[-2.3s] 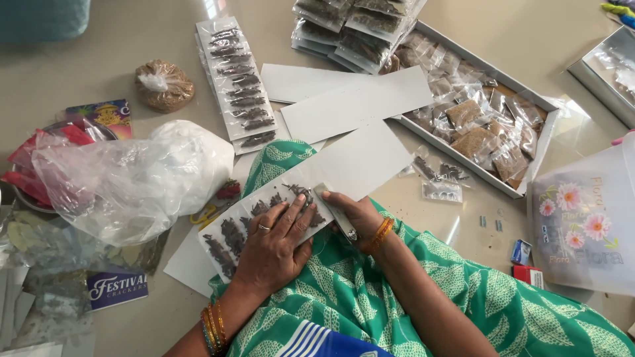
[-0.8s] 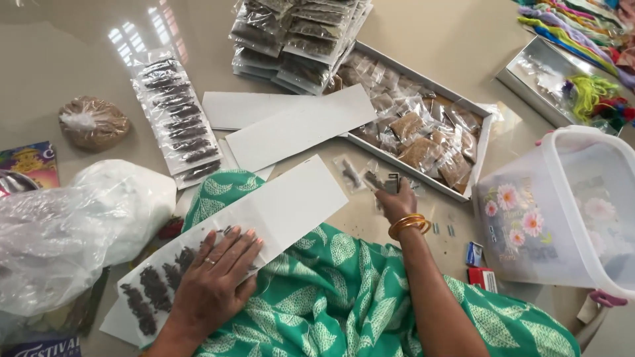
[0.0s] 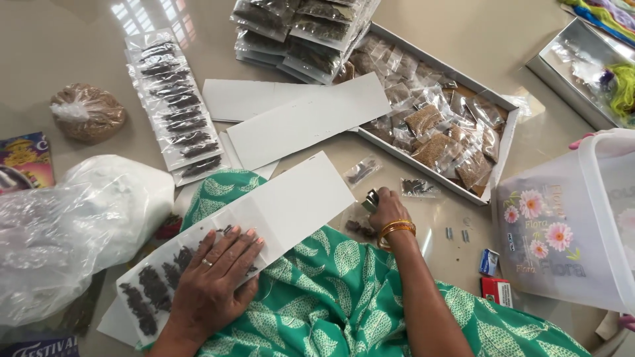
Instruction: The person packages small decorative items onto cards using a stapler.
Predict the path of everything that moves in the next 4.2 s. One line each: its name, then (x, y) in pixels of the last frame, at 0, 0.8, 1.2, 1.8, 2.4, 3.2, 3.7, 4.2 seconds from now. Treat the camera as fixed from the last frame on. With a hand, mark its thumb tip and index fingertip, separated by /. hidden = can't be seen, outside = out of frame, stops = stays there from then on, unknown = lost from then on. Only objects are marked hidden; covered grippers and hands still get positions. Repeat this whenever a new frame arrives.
white card with clove packets: (238, 241) (224, 255) (226, 254) (237, 249) (226, 257) (236, 249) (234, 243) (234, 250)
metal stapler: (371, 201) (312, 209) (294, 204) (301, 248) (285, 264) (402, 218) (396, 197) (433, 195)
small clear packet of cloves: (359, 228) (249, 231) (221, 248) (228, 244) (237, 242) (249, 229) stops
small clear packet of cloves: hidden (397, 266) (397, 266) (397, 266) (397, 266) (390, 214) (383, 194) (399, 205)
left hand: (253, 275)/(259, 243) (250, 282)/(242, 265) (253, 286)/(253, 253) (260, 284)/(259, 253) (267, 276)/(268, 235) (272, 271)/(274, 236) stops
right hand: (374, 216)/(380, 197) (297, 219)/(309, 199) (279, 223)/(297, 199) (290, 234)/(286, 238) (274, 238)/(271, 229) (400, 231)/(407, 234) (386, 210)/(404, 192) (418, 202)/(430, 200)

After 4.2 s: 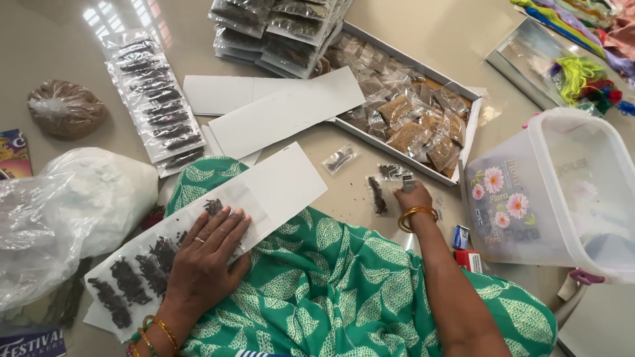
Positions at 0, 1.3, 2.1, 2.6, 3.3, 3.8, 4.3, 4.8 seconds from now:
white card with clove packets: (208, 236) (207, 239) (206, 239) (206, 240) (205, 240) (204, 243) (198, 251) (194, 252)
metal stapler: (408, 184) (388, 186) (399, 184) (380, 182) (374, 184) (410, 174) (284, 204) (281, 197)
small clear packet of cloves: (377, 195) (375, 186) (373, 188) (370, 182) (369, 181) (390, 178) (246, 219) (239, 210)
left hand: (249, 252)/(247, 218) (248, 252)/(247, 219) (249, 252)/(247, 219) (247, 253)/(246, 220) (246, 252)/(246, 219) (241, 257)/(238, 225) (241, 259)/(227, 234) (247, 260)/(245, 225)
right hand: (394, 191)/(406, 189) (374, 197)/(395, 189) (395, 190)/(399, 180) (364, 193)/(385, 183) (357, 195)/(382, 182) (387, 183)/(392, 183) (259, 212)/(269, 205) (258, 212)/(270, 203)

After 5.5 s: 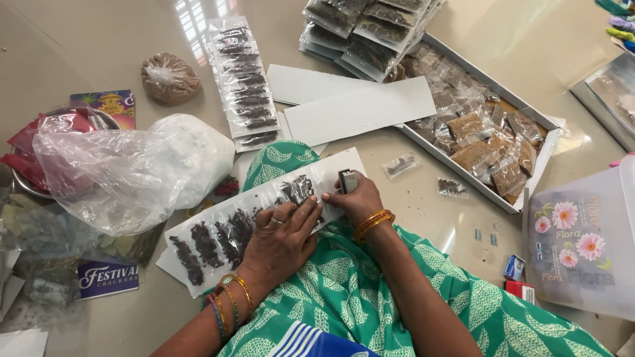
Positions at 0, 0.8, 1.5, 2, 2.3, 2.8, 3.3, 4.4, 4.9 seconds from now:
white card with clove packets: (268, 220) (282, 214) (279, 212) (275, 213) (278, 210) (277, 207) (277, 213) stops
metal stapler: (347, 184) (343, 213) (332, 224) (383, 179) (406, 158) (459, 184) (428, 192) (428, 193) (419, 201)
small clear packet of cloves: (401, 166) (401, 166) (401, 166) (398, 165) (404, 154) (418, 198) (423, 191) (424, 191) (407, 205)
left hand: (312, 237)/(316, 207) (315, 233)/(320, 204) (323, 229)/(324, 200) stops
right hand: (323, 196)/(337, 187) (340, 193)/(331, 204) (331, 201)/(325, 195) (403, 154)/(411, 172) (396, 168)/(415, 164) (458, 191)/(459, 183) (416, 202)/(442, 189) (418, 203)/(442, 193) (420, 210)/(422, 195)

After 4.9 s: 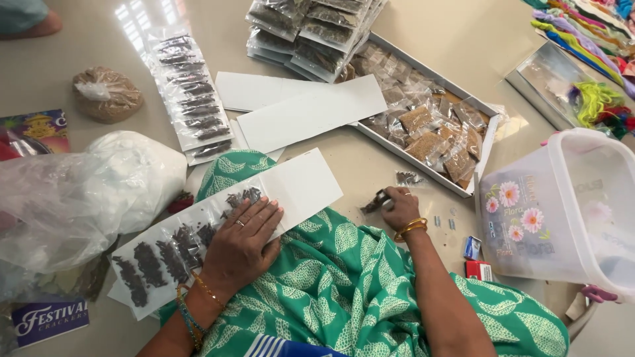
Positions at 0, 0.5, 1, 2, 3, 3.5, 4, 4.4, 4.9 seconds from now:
white card with clove packets: (228, 230) (229, 231) (233, 227) (232, 230) (235, 227) (231, 230) (231, 230) (232, 230) (247, 221)
metal stapler: (383, 199) (382, 200) (365, 170) (344, 244) (304, 224) (406, 182) (407, 201) (397, 193) (401, 193)
small clear packet of cloves: (253, 197) (254, 198) (254, 196) (252, 197) hidden hidden hidden hidden (263, 210)
small clear packet of cloves: (372, 204) (372, 219) (325, 185) (268, 194) (270, 193) (273, 192) (275, 194) (277, 195) (281, 203)
small clear packet of cloves: (409, 178) (409, 178) (409, 178) (409, 178) (409, 178) (404, 178) (392, 198) (391, 189) (396, 189)
left hand: (279, 239)/(281, 210) (279, 238)/(281, 209) (278, 236)/(275, 213) (282, 235)/(281, 205) (282, 241)/(284, 202) (285, 240)/(297, 210) (286, 240)/(298, 212) (286, 239)/(298, 211) (147, 234)/(142, 221)
right hand: (385, 208)/(385, 193) (368, 214)/(386, 202) (341, 180)/(346, 171) (334, 224)/(324, 233) (296, 203)/(293, 204) (407, 190)/(413, 179) (402, 192)/(400, 192) (387, 204)/(406, 194) (388, 204)/(414, 194)

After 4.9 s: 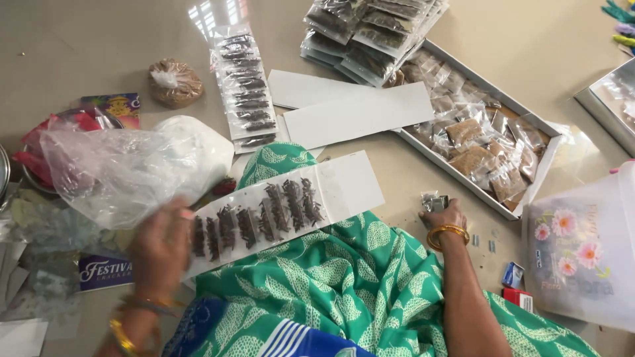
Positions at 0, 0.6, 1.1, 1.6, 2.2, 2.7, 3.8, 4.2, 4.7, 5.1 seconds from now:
white card with clove packets: (278, 213) (279, 219) (283, 217) (284, 213) (278, 221) (265, 223) (264, 224) (264, 228) (275, 223) (273, 226)
metal stapler: (436, 204) (434, 209) (434, 208) (436, 207) (393, 202) (365, 208) (362, 239) (354, 245) (354, 241) (397, 212)
small clear packet of cloves: (277, 207) (289, 212) (288, 211) (286, 211) hidden hidden hidden hidden hidden hidden
small clear packet of cloves: (294, 204) (306, 212) (305, 211) (302, 210) hidden hidden hidden hidden hidden hidden
small clear packet of cloves: (312, 200) (323, 210) (322, 208) (319, 209) hidden hidden hidden hidden hidden hidden
small clear packet of cloves: (431, 199) (428, 204) (430, 203) (431, 203) (350, 196) (329, 196) (322, 189) (324, 197) (328, 200) (334, 215)
left hand: (187, 214)/(184, 202) (203, 228)/(180, 207) (202, 234)/(237, 214) (271, 229)/(233, 216) (328, 254)/(340, 219) (320, 241)/(334, 210) (324, 227)/(331, 203) (328, 244)/(330, 211) (332, 205)/(315, 176) (339, 216)/(327, 189)
right hand: (420, 214)/(449, 207) (418, 218)/(442, 212) (419, 218)/(443, 210) (420, 217)/(444, 210) (373, 201)/(380, 189) (342, 206)/(350, 198) (362, 216)/(350, 226) (348, 219)/(346, 237) (352, 220)/(346, 231) (396, 214)/(390, 205)

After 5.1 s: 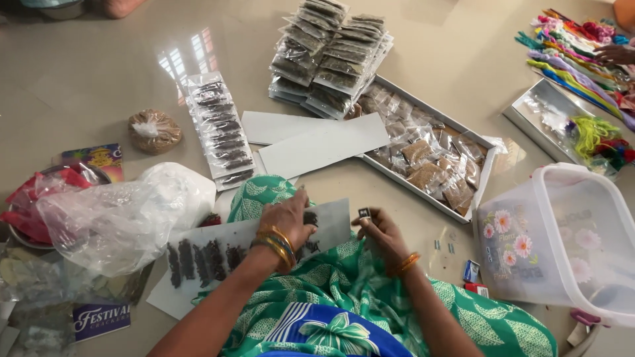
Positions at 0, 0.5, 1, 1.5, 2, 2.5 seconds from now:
white card with clove packets: (258, 244) (257, 244) (295, 239) (220, 95) (240, 125) (240, 124)
metal stapler: (365, 218) (341, 219) (373, 200) (411, 240) (402, 245) (396, 245)
left hand: (316, 228)/(303, 205) (323, 224)/(327, 214) (237, 263)/(240, 234) (210, 139)/(207, 135) (230, 147)/(202, 147) (244, 151)/(209, 152)
right hand: (364, 221)/(360, 213) (342, 239)/(337, 205) (365, 226)/(368, 199) (398, 235)/(406, 244) (387, 246)/(405, 248) (384, 247)/(406, 242)

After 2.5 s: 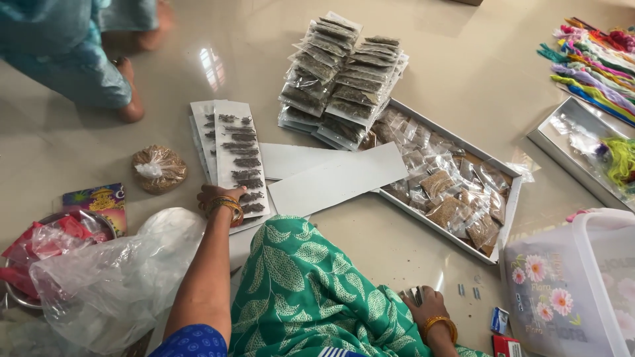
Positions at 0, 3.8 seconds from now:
right hand: (402, 296)/(425, 288) (512, 299)/(509, 292)

